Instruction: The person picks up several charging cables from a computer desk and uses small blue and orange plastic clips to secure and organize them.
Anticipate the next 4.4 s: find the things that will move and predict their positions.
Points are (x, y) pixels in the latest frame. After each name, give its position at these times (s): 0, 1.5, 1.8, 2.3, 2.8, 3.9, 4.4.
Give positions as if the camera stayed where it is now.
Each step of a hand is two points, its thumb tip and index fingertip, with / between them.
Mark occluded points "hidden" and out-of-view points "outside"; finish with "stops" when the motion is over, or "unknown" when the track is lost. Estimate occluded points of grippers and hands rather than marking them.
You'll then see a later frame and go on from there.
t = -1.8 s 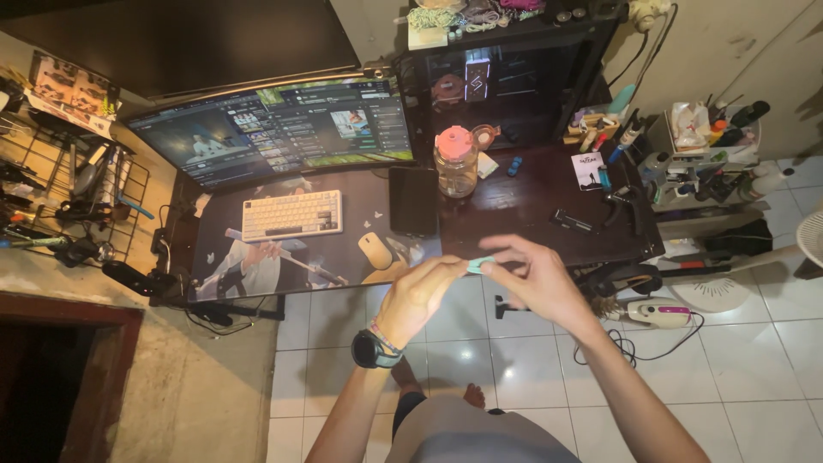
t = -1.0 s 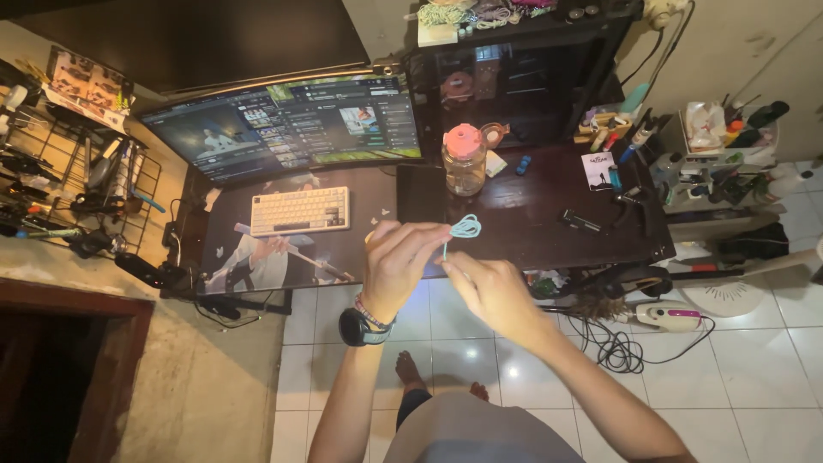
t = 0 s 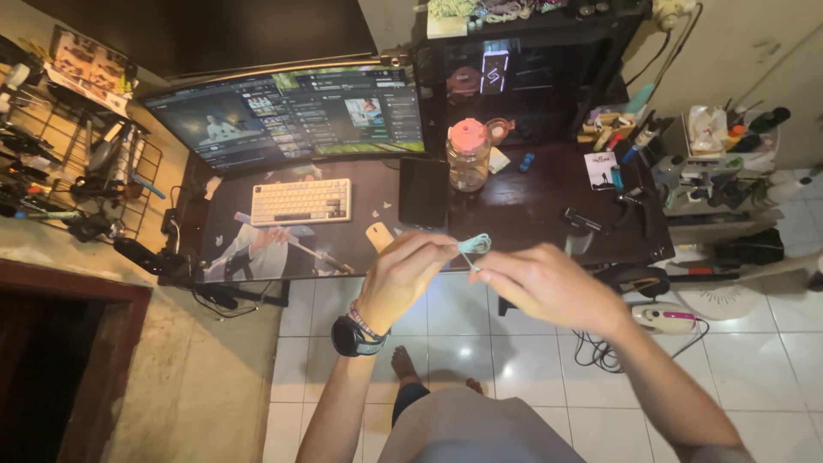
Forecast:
mint green charging cable: (472, 246) (497, 312) (467, 273) (477, 281) (493, 300) (473, 290) (489, 316)
left hand: (449, 260)/(450, 252) (469, 316)/(460, 308) (444, 288)/(440, 281) (455, 298)/(449, 292) (465, 303)/(471, 293) (464, 300)/(458, 284) (474, 324)/(471, 309)
right hand: (486, 278)/(483, 277) (489, 276)/(483, 282) (484, 314)/(478, 324) (473, 299)/(469, 317) (496, 274)/(493, 281) (478, 318)/(475, 335) (496, 282)/(492, 291)

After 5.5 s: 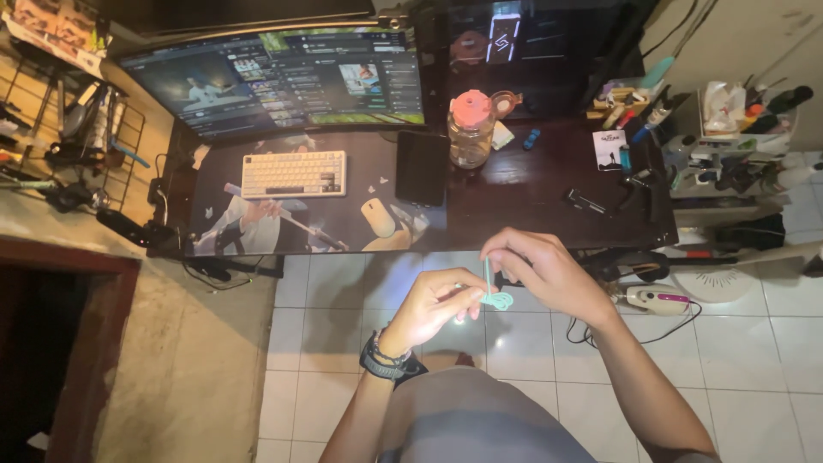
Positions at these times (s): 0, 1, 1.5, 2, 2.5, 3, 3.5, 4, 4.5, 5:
mint green charging cable: (495, 300) (457, 227) (439, 219) (421, 219) (414, 219) (406, 220) (403, 223) (408, 227) (405, 231) (402, 240)
left hand: (479, 293)/(492, 295) (444, 234)/(459, 224) (433, 229)/(444, 219) (415, 229)/(427, 223) (409, 233)/(419, 229) (409, 231)/(401, 222) (403, 230)/(412, 228) (405, 229)/(410, 232) (408, 235)/(415, 224) (408, 244)/(412, 239)
right hand: (495, 258)/(489, 257) (470, 242)/(472, 241) (442, 239)/(445, 232) (420, 244)/(422, 233) (414, 241)/(418, 236) (409, 237)/(411, 229) (410, 237)/(412, 228) (414, 238)/(417, 230) (426, 238)/(429, 233) (411, 246)/(414, 239)

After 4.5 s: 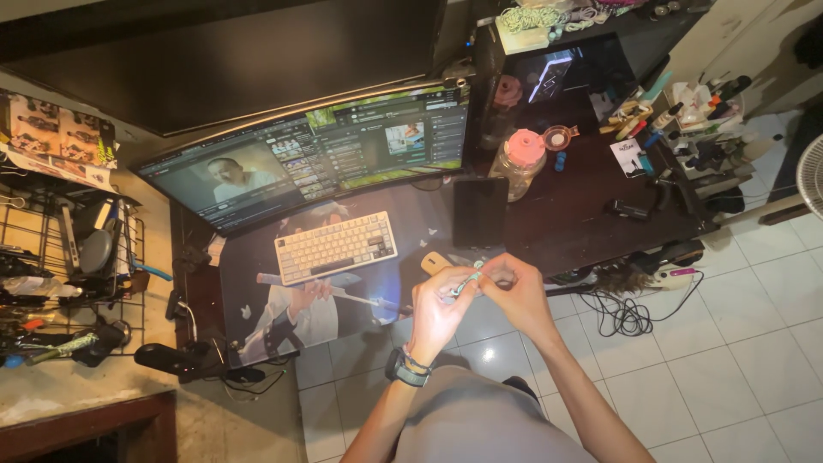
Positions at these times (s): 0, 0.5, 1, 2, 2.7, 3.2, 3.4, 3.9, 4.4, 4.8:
mint green charging cable: (468, 279) (471, 289) (460, 284) (465, 268) (581, 71) (541, 6) (577, 15) hidden hidden hidden
left hand: (476, 282)/(476, 270) (469, 291)/(471, 285) (469, 288)/(467, 279) (469, 275)/(460, 260) (541, 126)/(530, 129) (549, 121)/(543, 116) (548, 114)/(542, 111) (498, 184)/(493, 182) (407, 363)/(426, 371) (381, 402)/(386, 407)
right hand: (481, 279)/(481, 274) (481, 292)/(479, 285) (484, 287)/(491, 280) (481, 275)/(473, 263) (589, 88)/(588, 73) (551, 11)/outside (592, 42)/(587, 36) (536, 217)/(526, 217) (434, 347)/(443, 348) (390, 387)/(386, 387)

